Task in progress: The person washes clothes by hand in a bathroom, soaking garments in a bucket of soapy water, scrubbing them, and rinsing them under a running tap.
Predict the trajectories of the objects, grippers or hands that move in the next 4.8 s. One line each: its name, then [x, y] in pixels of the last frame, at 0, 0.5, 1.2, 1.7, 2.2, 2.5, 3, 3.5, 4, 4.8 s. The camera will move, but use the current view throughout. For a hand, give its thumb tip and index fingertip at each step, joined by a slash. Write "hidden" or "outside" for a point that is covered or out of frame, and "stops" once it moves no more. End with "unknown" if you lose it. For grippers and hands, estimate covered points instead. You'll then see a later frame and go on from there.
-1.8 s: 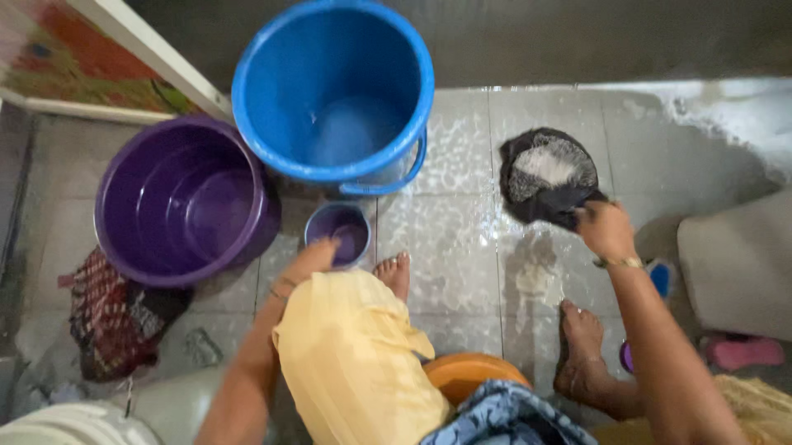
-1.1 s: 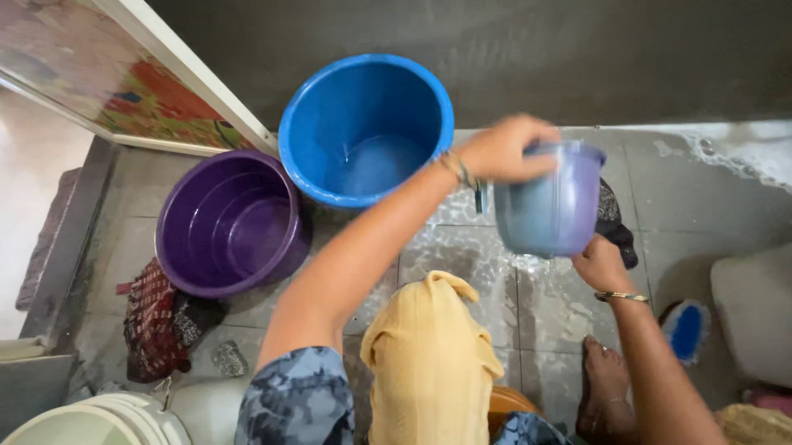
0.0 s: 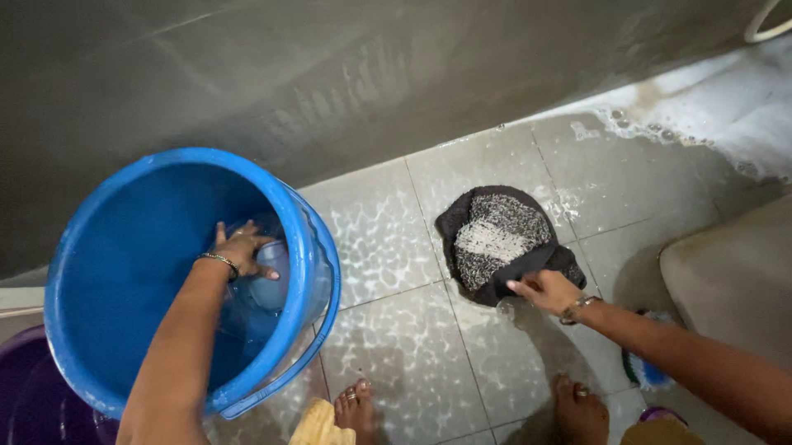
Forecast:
blue-purple plastic mug: [264, 274] [222, 255] outside [320, 418] [358, 332] [362, 330] outside outside [429, 318] [355, 376]
black and grey patterned cloth: [505, 245] [509, 240] [584, 276] [482, 324] [504, 315] [507, 323] [504, 306] [525, 291] [430, 321] [474, 293]
left hand: [274, 281]/[278, 240] [236, 293]/[228, 264] outside outside [492, 403]/[469, 369] [497, 393]/[470, 352] outside outside [438, 373]/[465, 349] [378, 414]/[380, 405]
right hand: [510, 288]/[526, 295] [507, 246]/[504, 252] outside [477, 285]/[470, 257] [458, 195]/[472, 185] [464, 209]/[464, 195] [457, 304]/[462, 302] [597, 284]/[578, 255] [466, 287]/[477, 265] [518, 319]/[516, 299]

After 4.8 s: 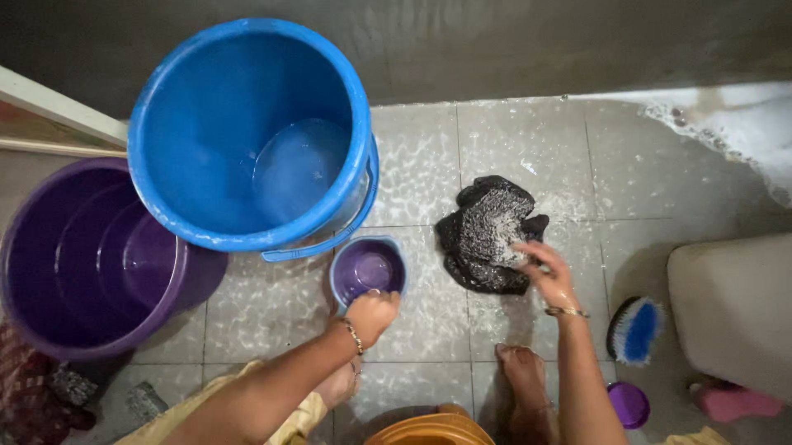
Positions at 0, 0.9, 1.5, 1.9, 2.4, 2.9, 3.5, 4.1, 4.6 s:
blue plastic bucket: [252, 138] [252, 138] [252, 138] [252, 138] [252, 138] [252, 138] [252, 138] [358, 138] [299, 147]
black and grey patterned cloth: [491, 235] [540, 238] [524, 267] [510, 262] [516, 274] [527, 309] [524, 317] [542, 320] [521, 367]
left hand: [381, 310]/[384, 304] [530, 246]/[523, 237] [517, 226]/[521, 216] [527, 259]/[533, 251] [524, 268]/[514, 245] [528, 299]/[527, 286] [532, 291]/[521, 282] [423, 216]/[397, 181] [354, 248]/[346, 230]
right hand: [526, 266]/[529, 248] [542, 244]/[559, 230] [545, 243]/[545, 235] [538, 268]/[531, 268] [526, 271]/[531, 261] [541, 304]/[543, 300] [548, 291]/[545, 294] [617, 296]/[607, 313] [583, 187]/[567, 199]

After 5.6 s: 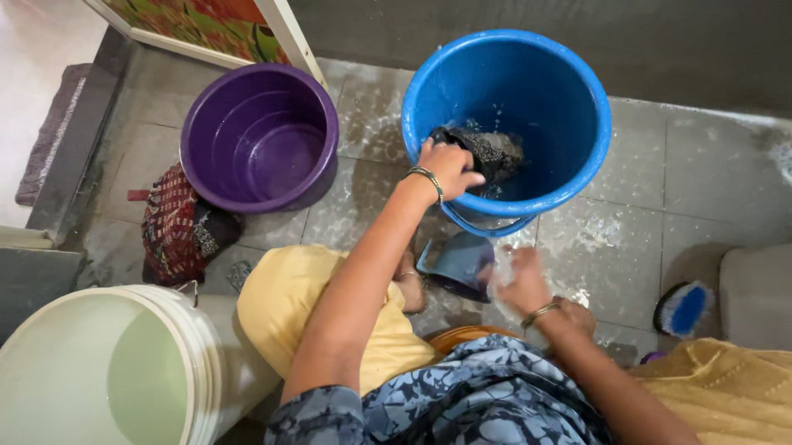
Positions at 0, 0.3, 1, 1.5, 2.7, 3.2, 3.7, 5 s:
blue plastic bucket: [506, 127] [509, 134] [527, 151] [533, 172] [543, 189] [537, 181] [537, 181] [580, 180]
blue-purple plastic mug: [458, 266] [461, 279] [659, 294] stops
black and grey patterned cloth: [483, 155] [483, 155] [483, 155] [497, 206] [499, 179] hidden [387, 96] [521, 205]
left hand: [479, 182]/[467, 171] [511, 237]/[507, 208] [490, 247]/[507, 221] [496, 153]/[493, 119] [496, 183]/[495, 101] [482, 56]/outside [372, 92]/[338, 34] [483, 76]/[458, 20]
right hand: [492, 270]/[504, 246] [493, 282]/[480, 252] [704, 232]/[724, 227] [513, 205]/[505, 197] [576, 170]/[566, 152] outside/[554, 10] [481, 202]/[482, 166] [641, 138]/[649, 160]

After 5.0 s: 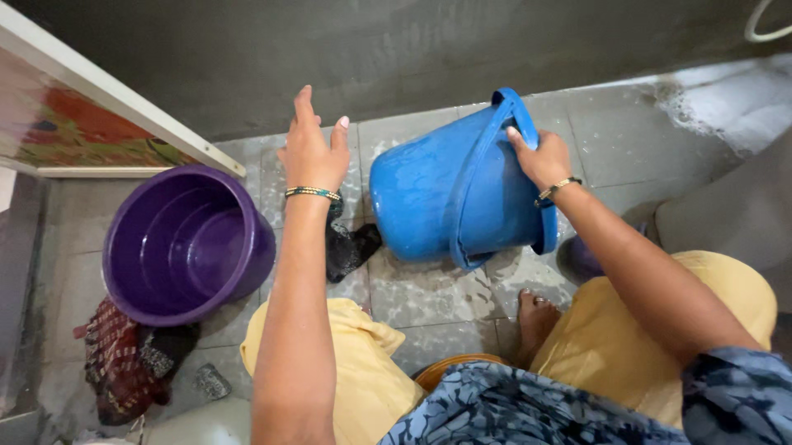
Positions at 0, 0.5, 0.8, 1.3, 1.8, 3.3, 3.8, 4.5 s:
blue plastic bucket: [464, 185] [476, 178] [493, 175] [514, 133] [506, 94] [456, 114] [458, 126] [351, 118]
left hand: [342, 125]/[302, 86] [347, 119]/[301, 73] [330, 119]/[275, 73] [320, 108]/[264, 62] [254, 155]/[192, 117] outside [387, 28]/[387, 21] [263, 130]/[246, 121]
right hand: [506, 134]/[522, 149] [532, 134]/[532, 150] [555, 132]/[554, 145] [602, 93]/[594, 106] [612, 59]/[605, 62] [454, 172]/[433, 158] [479, 177]/[446, 174] [458, 151]/[438, 148]

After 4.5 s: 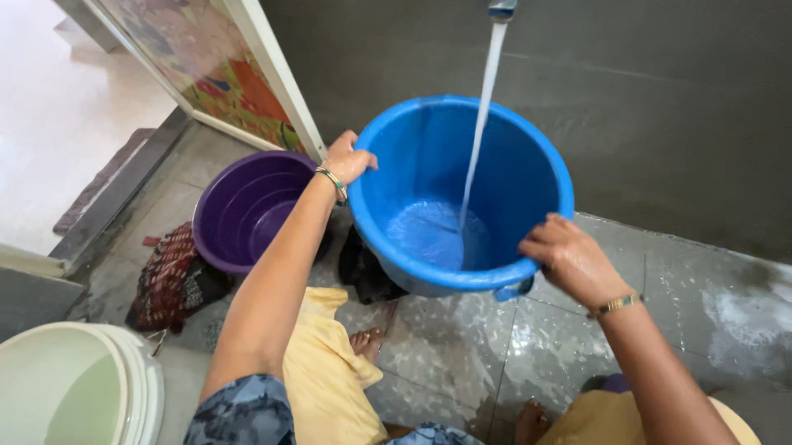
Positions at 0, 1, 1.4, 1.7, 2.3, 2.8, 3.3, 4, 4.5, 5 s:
blue plastic bucket: [458, 198] [464, 192] [420, 204] [433, 229] [475, 263] [524, 252] [532, 217] [544, 223] [545, 224] [542, 236]
left hand: [374, 163]/[364, 150] [393, 159]/[369, 144] [439, 143]/[413, 145] [473, 110]/[463, 141] [329, 90]/[343, 100] [335, 98]/[333, 103] [297, 109]/[296, 112] [289, 116]/[282, 116] [301, 126]/[293, 127] [362, 253]/[360, 230]
right hand: [540, 260]/[521, 249] [408, 177]/[404, 179] [434, 278]/[453, 279] [500, 253]/[502, 268] [553, 269]/[554, 278] [537, 280]/[564, 274] [517, 285]/[513, 270] [539, 293]/[536, 284] [534, 296]/[533, 282] [496, 314]/[513, 271]

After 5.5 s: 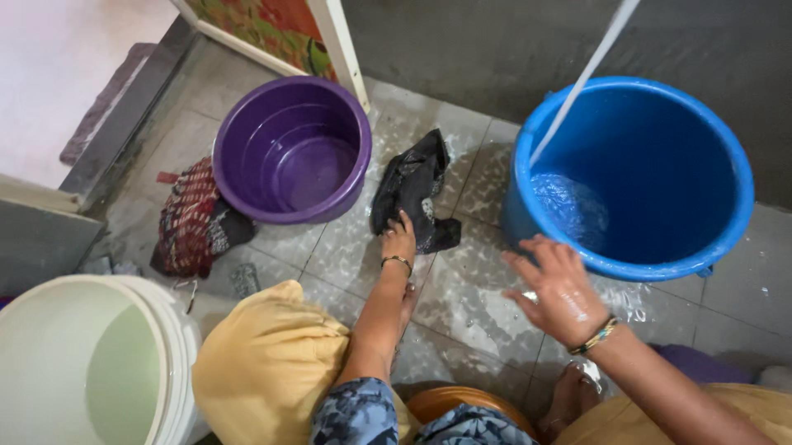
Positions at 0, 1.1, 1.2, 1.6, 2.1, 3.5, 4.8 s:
black and grey patterned cloth: [413, 192] [457, 279] [450, 275] [437, 308] [457, 317] [581, 348] [764, 246]
purple plastic basin: [292, 151] [292, 151] [292, 151] [305, 170] [384, 166] [411, 151] [411, 151]
left hand: [403, 233]/[399, 210] [448, 217]/[457, 213] [401, 207]/[390, 187] [374, 217]/[365, 194] [411, 240]/[422, 216] [629, 249]/[619, 223] outside
right hand: [510, 293]/[507, 254] [511, 231]/[516, 225] [520, 232]/[524, 224] [541, 260]/[545, 250] [550, 307]/[551, 292] [617, 284]/[634, 253] [770, 134]/outside

